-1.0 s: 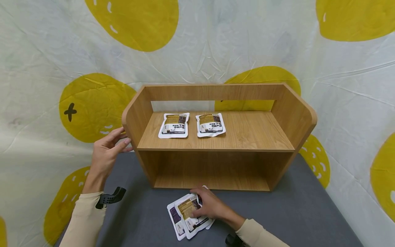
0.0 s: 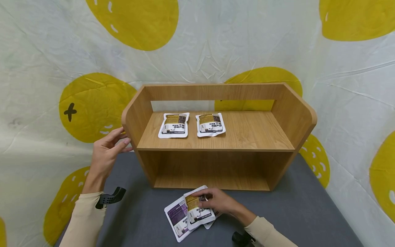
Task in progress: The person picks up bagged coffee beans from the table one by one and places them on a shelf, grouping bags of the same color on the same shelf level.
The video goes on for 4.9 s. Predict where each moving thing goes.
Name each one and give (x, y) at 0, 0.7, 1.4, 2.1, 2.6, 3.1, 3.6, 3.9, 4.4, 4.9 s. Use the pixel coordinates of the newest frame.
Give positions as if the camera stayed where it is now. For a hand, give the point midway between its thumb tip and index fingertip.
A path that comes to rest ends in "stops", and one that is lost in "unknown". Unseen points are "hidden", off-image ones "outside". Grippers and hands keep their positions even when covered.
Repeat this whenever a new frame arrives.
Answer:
yellow and white coffee bag: (199, 207) (203, 202) (205, 196) (209, 188) (213, 181) (222, 167) (230, 151) (234, 143) (240, 133) (245, 127)
right hand: (198, 202) (206, 195) (209, 191) (214, 183) (219, 174) (229, 160) (238, 145) (241, 137) (249, 127) (253, 120)

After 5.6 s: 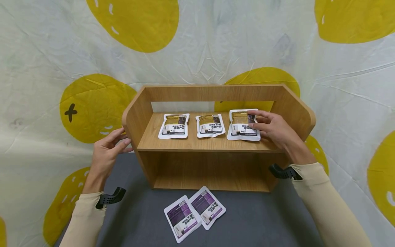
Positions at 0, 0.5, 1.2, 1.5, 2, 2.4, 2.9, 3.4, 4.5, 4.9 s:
right hand: (253, 118) (252, 118) (255, 118) (253, 121) (247, 130) (237, 145) (222, 164) (207, 179) (194, 201) (192, 207)

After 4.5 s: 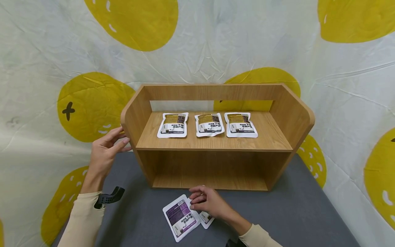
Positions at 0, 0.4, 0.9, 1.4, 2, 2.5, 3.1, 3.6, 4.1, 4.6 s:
purple and white coffee bag: (181, 218) (181, 218) (180, 219) (179, 220) (177, 216) (177, 215) (176, 215) (176, 209) (174, 197) (176, 187)
right hand: (193, 201) (191, 206) (187, 211) (183, 217) (185, 216) (187, 216) (187, 217) (185, 214) (185, 202) (186, 192)

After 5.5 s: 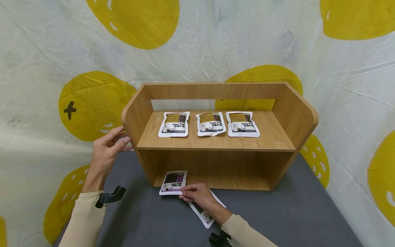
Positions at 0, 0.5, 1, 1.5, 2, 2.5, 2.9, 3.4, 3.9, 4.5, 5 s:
purple and white coffee bag: (173, 183) (173, 177) (173, 173) stops
purple and white coffee bag: (204, 211) (204, 211) (204, 211) (204, 211) (204, 211) (204, 211) (206, 207) (207, 208) (206, 207) (208, 191) (207, 186)
right hand: (185, 192) (184, 188) (186, 186) (195, 189) (206, 195) (216, 199) (221, 205) (219, 207) (219, 211) (220, 199) (220, 193)

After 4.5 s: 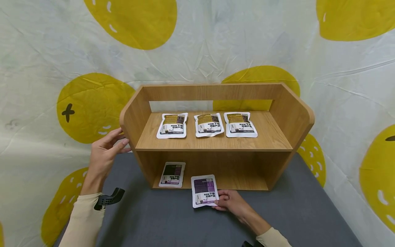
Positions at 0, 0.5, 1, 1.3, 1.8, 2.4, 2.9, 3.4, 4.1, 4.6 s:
purple and white coffee bag: (205, 191) (205, 187) (204, 187) (203, 186) (202, 183) (203, 178) (203, 176) stops
right hand: (218, 199) (219, 194) (217, 197) (217, 195) (216, 192) (217, 188) (217, 185) stops

